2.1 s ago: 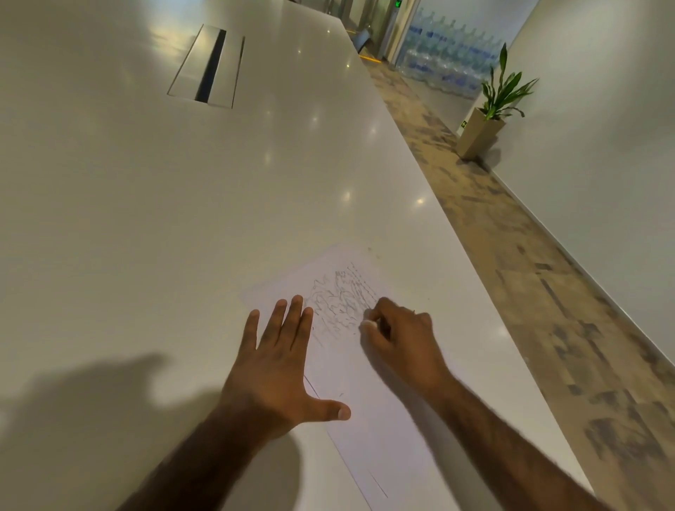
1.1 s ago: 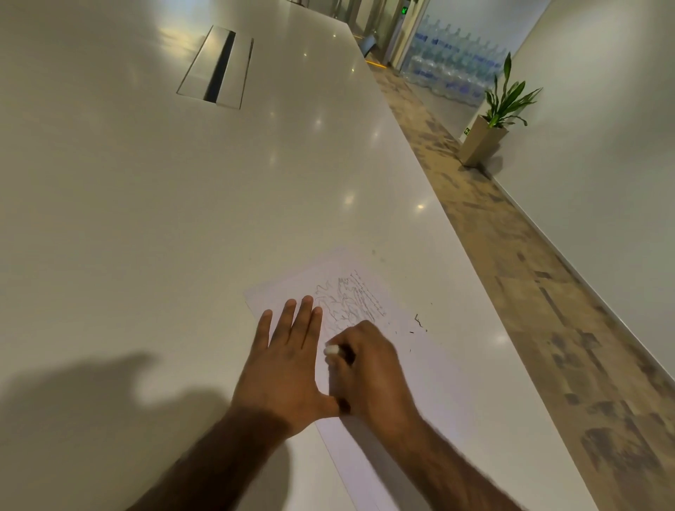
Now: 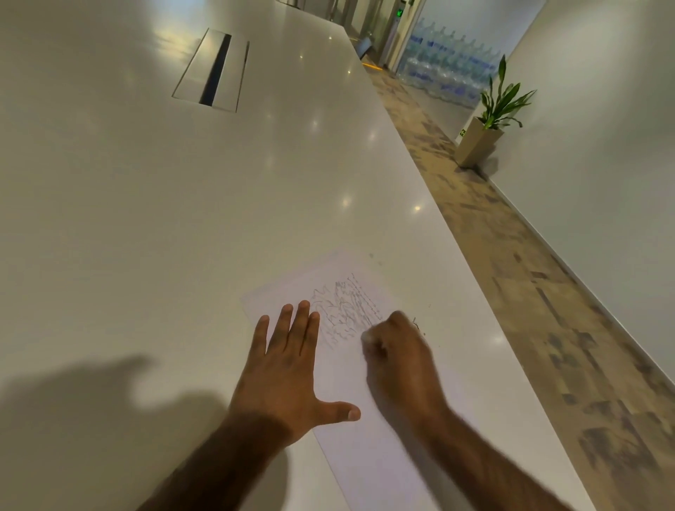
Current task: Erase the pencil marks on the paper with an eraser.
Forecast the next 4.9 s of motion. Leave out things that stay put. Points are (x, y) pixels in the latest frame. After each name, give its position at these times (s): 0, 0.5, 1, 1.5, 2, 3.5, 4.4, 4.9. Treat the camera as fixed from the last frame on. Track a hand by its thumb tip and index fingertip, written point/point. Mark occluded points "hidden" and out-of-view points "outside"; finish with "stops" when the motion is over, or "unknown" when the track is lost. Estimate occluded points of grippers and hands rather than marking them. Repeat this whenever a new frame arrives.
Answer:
small white eraser: (368, 339) (373, 337) (406, 325) (364, 344) (335, 354) (377, 312) (372, 309) hidden
right hand: (374, 352)/(374, 367) (381, 339)/(379, 353) (409, 325)/(413, 338) (372, 345)/(371, 360) (349, 352)/(348, 367) (390, 315)/(389, 328) (372, 327)/(373, 336) (349, 331)/(351, 345)

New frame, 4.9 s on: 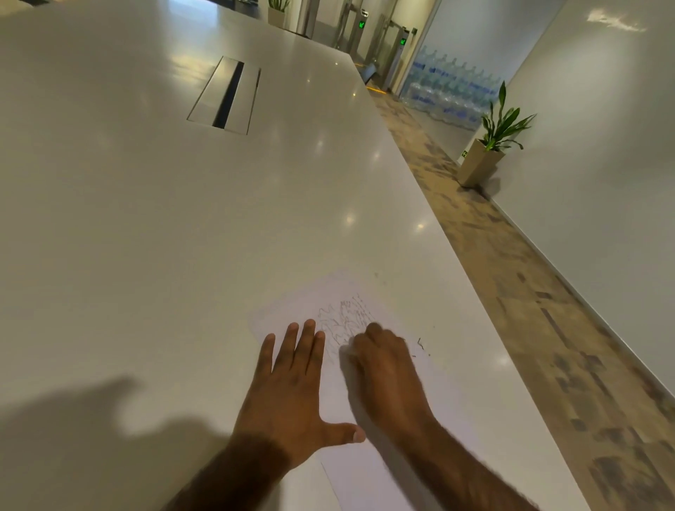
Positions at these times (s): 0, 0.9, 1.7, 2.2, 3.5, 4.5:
small white eraser: hidden hidden (386, 346) (343, 368) (347, 372) (353, 353)
left hand: (367, 429)/(319, 328) (367, 429)/(319, 327) (371, 421)/(321, 330) (355, 425)/(298, 324) stops
right hand: (353, 351)/(355, 366) (366, 332)/(367, 347) (385, 356)/(376, 349) (341, 368)/(344, 374) (337, 376)/(343, 383) (339, 359)/(346, 364)

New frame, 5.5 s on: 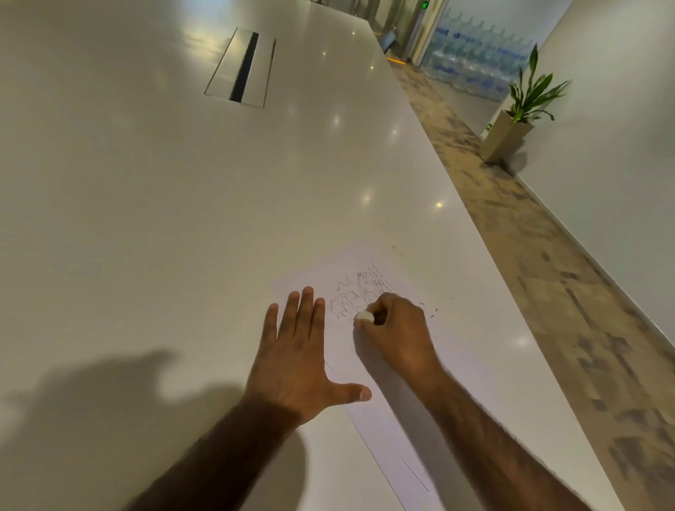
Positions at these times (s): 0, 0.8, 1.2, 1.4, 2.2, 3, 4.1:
small white eraser: (365, 317) (341, 335) (325, 321) (334, 333) (333, 318) (351, 332) (383, 298)
left hand: (370, 386)/(316, 292) (360, 374)/(303, 285) (364, 378)/(303, 285) (363, 377)/(302, 286) (365, 375)/(302, 286) (370, 369)/(321, 282) (375, 375)/(319, 283)
right hand: (354, 322)/(356, 327) (341, 339)/(340, 341) (335, 327)/(330, 336) (335, 325)/(327, 329) (339, 326)/(332, 324) (342, 340)/(346, 340) (385, 299)/(392, 307)

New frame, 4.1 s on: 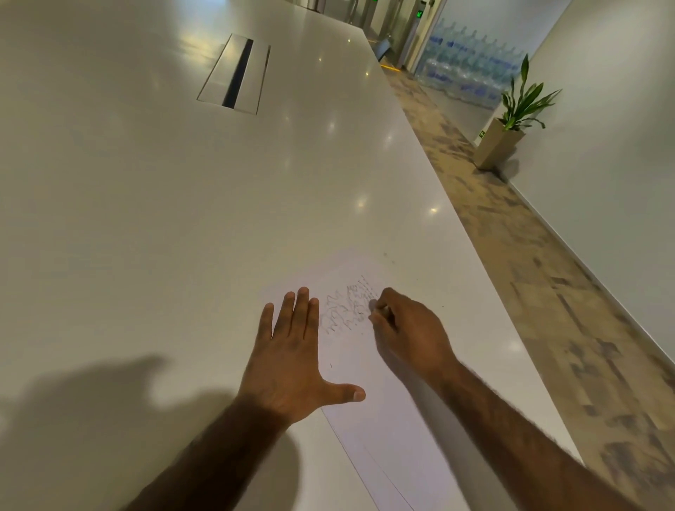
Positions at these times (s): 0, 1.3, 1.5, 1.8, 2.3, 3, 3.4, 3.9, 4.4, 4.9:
small white eraser: (374, 307) (351, 345) (380, 306) (341, 344) (379, 320) (358, 328) (357, 320) (381, 299) (378, 298) (361, 320)
right hand: (376, 308)/(383, 316) (358, 346)/(359, 353) (385, 307)/(385, 312) (348, 349)/(344, 356) (373, 324)/(373, 332) (354, 322)/(362, 332) (357, 321)/(365, 332) (383, 300)/(387, 308) (378, 297)/(382, 306) (360, 325)/(366, 336)

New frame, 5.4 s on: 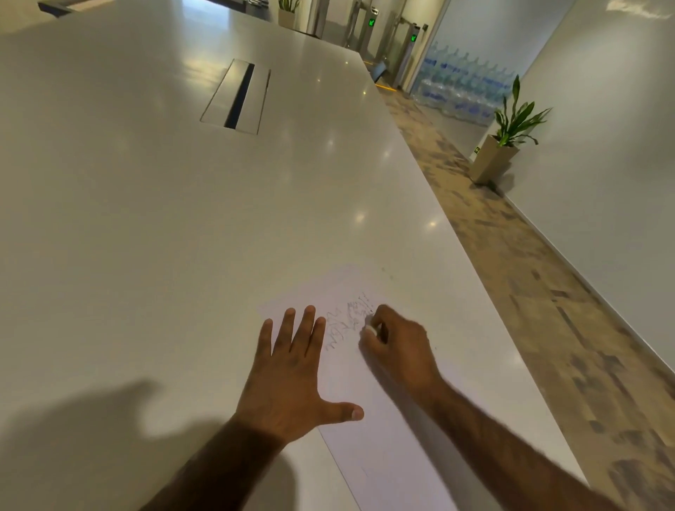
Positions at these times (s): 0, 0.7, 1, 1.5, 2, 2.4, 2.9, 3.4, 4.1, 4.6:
small white eraser: (370, 328) (369, 313) (381, 299) (374, 305) (350, 327) (372, 310) (386, 308) (412, 333) (410, 341) (393, 344)
left hand: (365, 408)/(320, 311) (367, 409)/(319, 311) (366, 408)/(320, 311) (365, 409)/(321, 312) (365, 408)/(322, 311) (366, 409)/(321, 312) (365, 407)/(321, 311) (366, 407)/(321, 313) (298, 303)/(300, 310) (339, 395)/(305, 324)
right hand: (366, 330)/(372, 338) (363, 321)/(369, 335) (387, 297)/(391, 307) (366, 307)/(370, 322) (348, 324)/(353, 340) (372, 308)/(375, 322) (378, 317)/(383, 328) (420, 334)/(406, 340) (402, 342)/(405, 329) (390, 348)/(388, 334)

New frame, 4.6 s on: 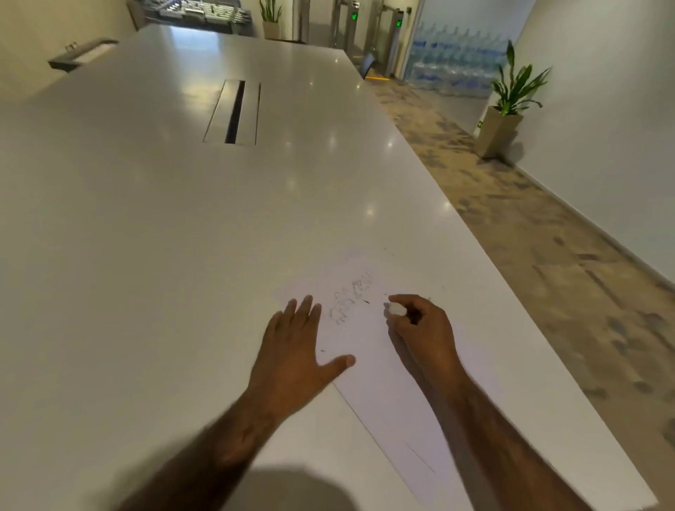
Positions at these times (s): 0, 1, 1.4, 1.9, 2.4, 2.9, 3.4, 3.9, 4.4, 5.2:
small white eraser: (395, 309) (325, 307) (327, 317) (322, 319) (326, 301) (325, 306) (337, 323) (331, 327) (341, 305) (352, 311)
left hand: (351, 356)/(315, 302) (363, 374)/(311, 297) (363, 371)/(308, 295) (355, 372)/(307, 296) (364, 373)/(306, 296) (361, 372)/(309, 297) (357, 372)/(308, 298) (355, 369)/(308, 298) (362, 373)/(307, 298) (371, 360)/(324, 293)
right hand: (393, 313)/(390, 301) (325, 304)/(322, 309) (328, 314)/(328, 324) (327, 323)/(329, 333) (329, 304)/(331, 311) (338, 319)/(336, 325) (347, 334)/(344, 339) (344, 338)/(339, 340) (355, 310)/(347, 317) (350, 308)/(350, 318)

